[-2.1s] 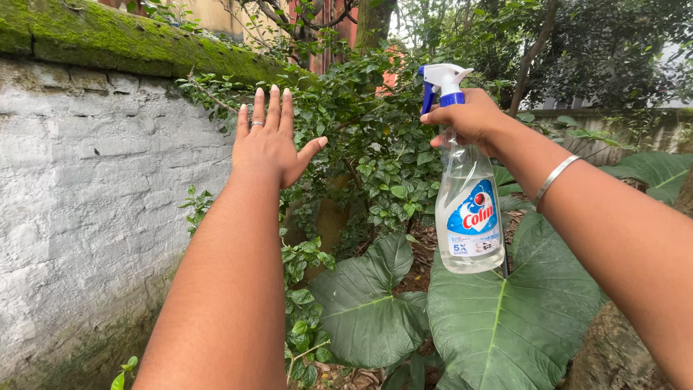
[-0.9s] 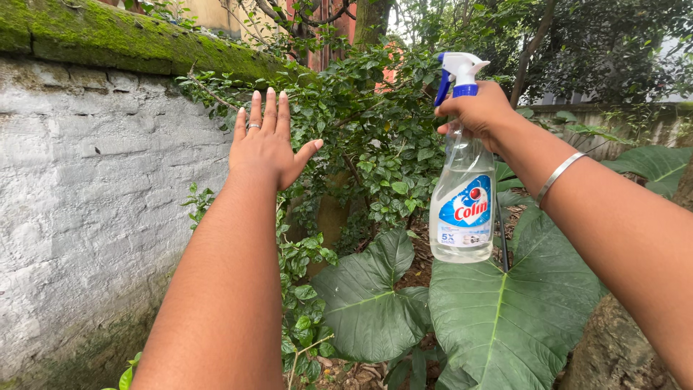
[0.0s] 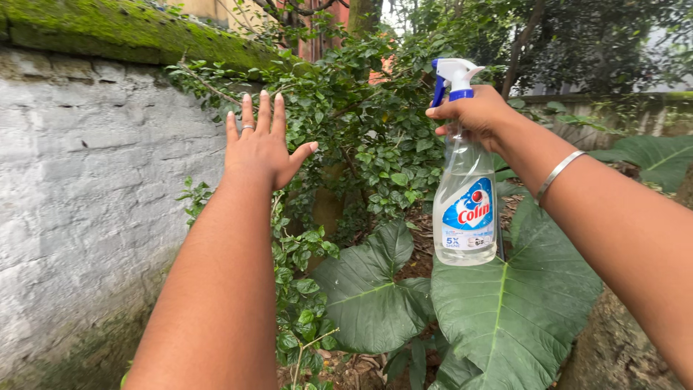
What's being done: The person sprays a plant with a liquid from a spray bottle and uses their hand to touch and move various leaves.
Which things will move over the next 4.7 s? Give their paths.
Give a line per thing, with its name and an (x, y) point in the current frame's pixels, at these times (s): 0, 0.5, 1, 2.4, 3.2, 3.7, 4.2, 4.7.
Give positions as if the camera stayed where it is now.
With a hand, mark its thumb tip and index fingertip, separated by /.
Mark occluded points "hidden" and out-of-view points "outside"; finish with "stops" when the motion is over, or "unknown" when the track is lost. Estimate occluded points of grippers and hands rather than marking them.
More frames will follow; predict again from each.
clear Colin spray bottle: (465, 177) (462, 186) (456, 198) (386, 211) (367, 213) (363, 216) (365, 247) (369, 291)
left hand: (314, 144)/(277, 93) (317, 156)/(285, 111) (313, 168)/(286, 129) (354, 216)/(337, 190) (374, 229)/(370, 223) (365, 236)/(358, 229) (250, 237)/(245, 242) (245, 324)/(255, 333)
right hand: (431, 114)/(439, 109) (428, 120)/(437, 115) (425, 147)/(423, 138) (361, 168)/(368, 170) (353, 178)/(348, 168) (346, 182)/(339, 170) (342, 216)/(335, 205) (349, 265)/(344, 248)

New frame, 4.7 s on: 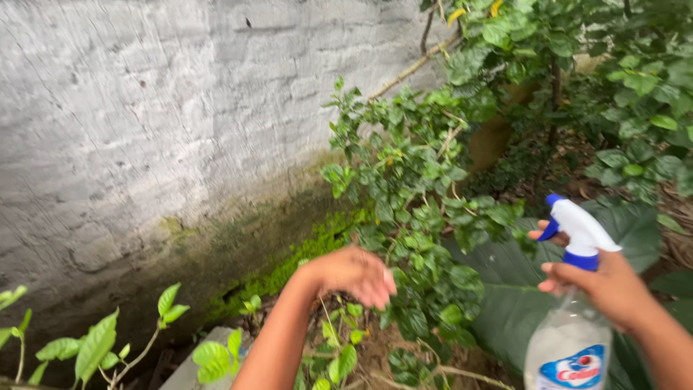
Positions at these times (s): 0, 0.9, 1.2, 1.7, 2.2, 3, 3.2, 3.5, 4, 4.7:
clear Colin spray bottle: (572, 320) outside outside outside outside outside outside outside outside outside
leafy shrub branch: (433, 305) (495, 333) (543, 332) (554, 349) outside outside outside outside outside outside
left hand: (376, 276)/(384, 289) (457, 277)/(456, 263) (499, 260)/(505, 242) (506, 237)/(499, 235) outside outside outside outside outside outside
right hand: (550, 264)/(549, 231) outside/(611, 338) outside/(592, 362) outside outside outside outside outside outside outside

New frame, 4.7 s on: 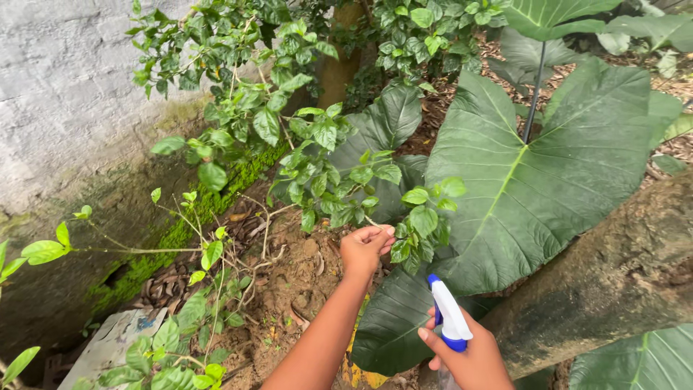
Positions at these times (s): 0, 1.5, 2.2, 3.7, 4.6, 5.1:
clear Colin spray bottle: (452, 334) (452, 339) (454, 349) (479, 350) (451, 333) (448, 344)
leafy shrub branch: (417, 222) (427, 222) (420, 234) (382, 241) (387, 237) (385, 232)
left hand: (390, 230)/(390, 228) (400, 233)/(397, 232) (389, 237)/(386, 234) (357, 246)/(357, 246) (358, 242)/(356, 240) (358, 237)/(357, 235)
right hand: (424, 335)/(430, 308) (421, 343)/(431, 308) (422, 333)/(431, 301) (427, 319)/(434, 290) (415, 327)/(415, 300) (414, 343)/(418, 322)

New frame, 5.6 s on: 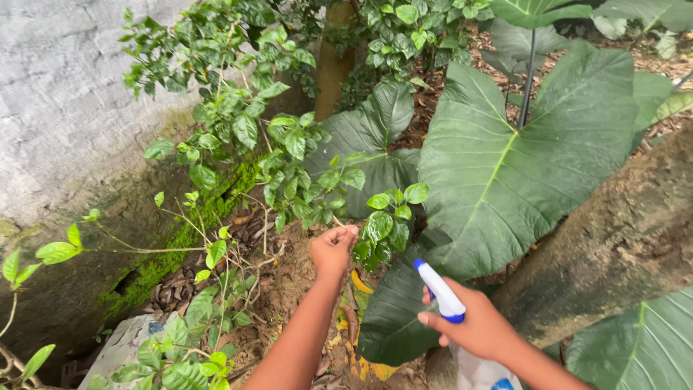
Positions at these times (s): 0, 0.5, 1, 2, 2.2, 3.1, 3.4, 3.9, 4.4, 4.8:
clear Colin spray bottle: (460, 328) (474, 336) (485, 334) (475, 324) (476, 327) (451, 329) (451, 331) (465, 338) (466, 333) (462, 333)
leafy shrub branch: (382, 225) (386, 227) (390, 225) (391, 228) (393, 228) (395, 236) (394, 237) (388, 243) (384, 254) (379, 254)
right hand: (424, 319)/(421, 288) (421, 294)/(428, 280) (435, 291)/(434, 263) (432, 293)/(431, 260) (429, 299)/(431, 279) (404, 307)/(414, 292) (404, 311)/(411, 291) (420, 313)/(423, 293) (414, 307)/(424, 291) (409, 307)/(419, 293)

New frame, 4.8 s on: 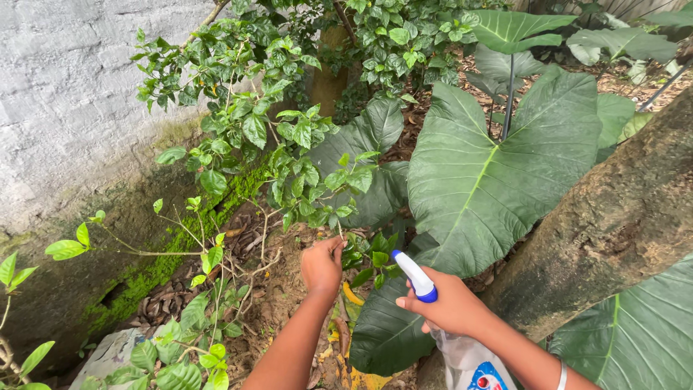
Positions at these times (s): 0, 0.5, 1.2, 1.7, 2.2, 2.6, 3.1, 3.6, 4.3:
leafy shrub branch: (370, 257) (364, 254) (361, 259) (356, 259) (356, 252) stops
left hand: (342, 243)/(342, 238) (334, 241)/(334, 236) (331, 244)/(329, 238) (328, 245)/(327, 240) (326, 244)/(323, 239) stops
right hand: (400, 304)/(409, 292) (388, 304)/(397, 290) (400, 308)/(403, 285) (390, 310)/(398, 296) (399, 314)/(402, 293) (408, 316)/(415, 303) (411, 315)/(420, 301) (402, 307)/(410, 292) (395, 293)/(404, 281)

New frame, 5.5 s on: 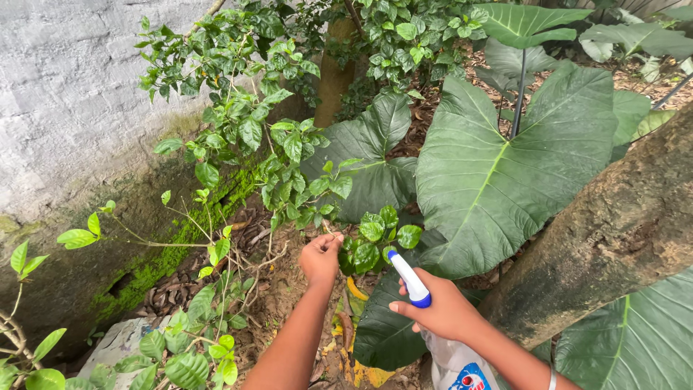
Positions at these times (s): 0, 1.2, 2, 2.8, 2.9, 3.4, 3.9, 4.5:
clear Colin spray bottle: (441, 327) (440, 322) (433, 321) (423, 320) stops
leafy shrub branch: (370, 238) (361, 219) (338, 227) (332, 240) (330, 239) (338, 238) (342, 234) (352, 226)
right hand: (393, 307)/(403, 292) (396, 307)/(400, 283) (389, 310)/(394, 288) (381, 314)/(382, 290) (380, 315)/(378, 285) (380, 309)/(380, 285) (375, 316)/(379, 296) (376, 315)/(384, 297)

